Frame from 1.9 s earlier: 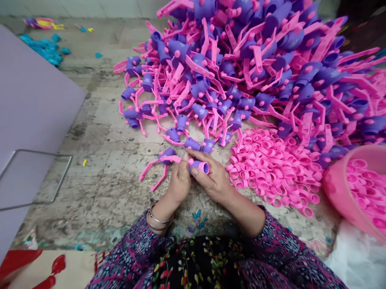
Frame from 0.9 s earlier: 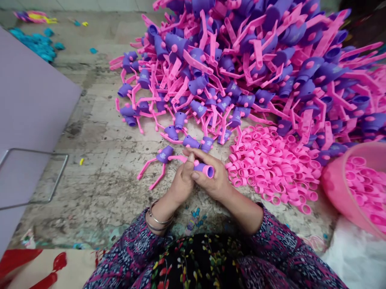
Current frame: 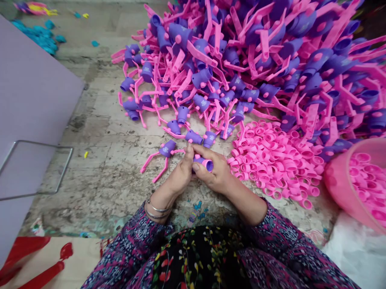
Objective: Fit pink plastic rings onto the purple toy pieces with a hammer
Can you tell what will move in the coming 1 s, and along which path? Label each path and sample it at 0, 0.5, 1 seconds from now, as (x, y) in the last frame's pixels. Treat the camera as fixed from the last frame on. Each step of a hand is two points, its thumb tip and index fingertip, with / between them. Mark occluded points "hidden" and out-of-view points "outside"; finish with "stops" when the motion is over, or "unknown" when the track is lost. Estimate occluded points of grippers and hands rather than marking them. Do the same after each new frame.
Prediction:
right hand: (191, 167)/(185, 146) (188, 165)/(189, 139) (191, 162)/(186, 147)

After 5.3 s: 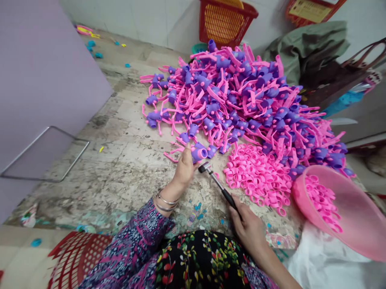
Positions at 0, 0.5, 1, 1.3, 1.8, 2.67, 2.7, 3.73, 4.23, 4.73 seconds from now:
purple toy piece with pink arms and pink ring: (197, 153) (208, 162) (217, 170) (219, 172) (220, 170) outside outside hidden hidden hidden
left hand: (188, 145)/(194, 143) (204, 148)/(207, 157) unknown
right hand: (232, 209)/(230, 195) (228, 198)/(227, 186) (222, 175)/(221, 164) (225, 177)/(224, 167) (220, 175)/(222, 164) outside outside outside (237, 180)/(231, 175) (210, 158)/(213, 151)

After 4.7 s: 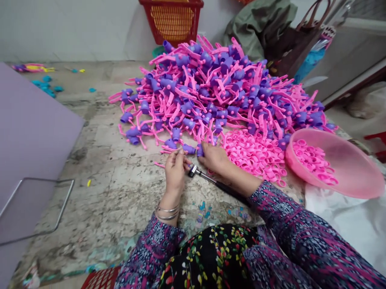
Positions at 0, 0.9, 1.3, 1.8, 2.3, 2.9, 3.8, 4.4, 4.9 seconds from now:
purple toy piece with pink arms: (201, 150) (174, 158) (190, 155) (185, 159) (186, 159) (194, 164) (196, 164) (199, 165) (201, 169)
pink plastic ring: (211, 170) (211, 171) (209, 158) (197, 159) (199, 160) (206, 154) (207, 156) (204, 159) (204, 162)
left hand: (182, 149)/(184, 153) (182, 155)/(179, 147) (198, 156)/(197, 153) (197, 158)/(189, 153) (198, 159)/(190, 154) (207, 163)/(198, 156) (209, 164)/(201, 160) (208, 164)/(202, 159) (211, 173)/(201, 153)
right hand: (200, 156)/(201, 148) (211, 170)/(211, 166) (209, 162)/(206, 156) (197, 163)/(193, 156) (200, 164)/(196, 155) (208, 150)/(204, 149) (208, 147)/(204, 151) (203, 156)/(200, 154) (203, 164)/(200, 159)

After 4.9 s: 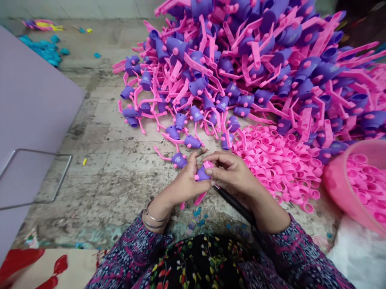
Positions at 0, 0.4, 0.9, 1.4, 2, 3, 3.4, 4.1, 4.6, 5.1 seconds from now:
purple toy piece with pink arms: (203, 173) (206, 180) (224, 158) (214, 164) (210, 168) (203, 167) (203, 167) (203, 173) stops
pink plastic ring: (208, 165) (212, 174) (233, 153) (225, 154) (223, 159) (214, 164) (213, 163) (213, 168) stops
left hand: (215, 181)/(206, 151) (217, 195)/(212, 154) (210, 174)/(213, 156) (210, 182)/(220, 159) (221, 189)/(219, 159) (197, 159)/(206, 180) (199, 157)/(207, 181) (200, 158)/(206, 188) (199, 159)/(203, 189) (198, 161)/(202, 192)
right hand: (205, 171)/(202, 162) (206, 180)/(203, 176) (230, 148)/(227, 146) (219, 156)/(220, 153) (217, 160)/(218, 156) (210, 173)/(209, 158) (210, 171)/(209, 157) (210, 175)/(208, 166) (211, 175)/(207, 164) (212, 180)/(207, 166)

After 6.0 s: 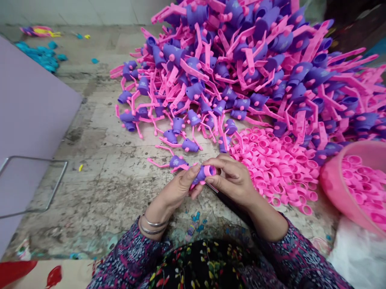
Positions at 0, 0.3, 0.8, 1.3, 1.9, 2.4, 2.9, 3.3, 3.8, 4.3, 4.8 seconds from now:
purple toy piece with pink arms: (201, 174) (201, 174) (198, 171) (213, 179) (213, 181) (214, 181) (213, 184) (213, 185) (213, 187) (209, 183) (204, 180)
pink plastic ring: (210, 171) (210, 170) (213, 171) (227, 178) (225, 181) (227, 182) (225, 187) (225, 188) (224, 189) (219, 185) (214, 181)
left hand: (196, 164)/(193, 196) (197, 164)/(194, 197) (202, 170)/(200, 185) (217, 184)/(216, 174) (219, 186)/(215, 172) (220, 188)/(215, 176) (211, 175)/(215, 180) (214, 181)/(215, 178) (219, 183)/(213, 178) (202, 168)/(207, 180) (196, 162)/(207, 176)
right hand: (207, 178)/(203, 167) (206, 177)/(203, 167) (219, 167)/(203, 159) (224, 148)/(203, 158) (212, 157)/(198, 162) (215, 155)/(198, 166) (222, 150)/(196, 165) (218, 152)/(196, 164) (211, 157)/(196, 159) (230, 146)/(199, 156) (226, 149)/(197, 160)

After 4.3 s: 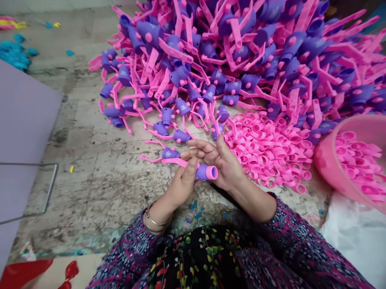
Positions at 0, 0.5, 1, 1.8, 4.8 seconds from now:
small hammer with black handle: (220, 190) (220, 190) (220, 190) (220, 190) (217, 178)
purple toy piece with pink arms: (202, 172) (197, 169) (202, 171) (205, 175) (177, 148)
pink plastic ring: (212, 173) (207, 169) (213, 172) (215, 177) (187, 148)
left hand: (193, 158)/(201, 169) (186, 152)/(200, 165) (196, 159)/(204, 170) (203, 167)/(208, 168) (164, 142)/(179, 146)
right hand: (220, 132)/(188, 145) (215, 136)/(185, 149) (214, 135)/(186, 150) (202, 149)/(187, 157) (229, 191)/(226, 176)

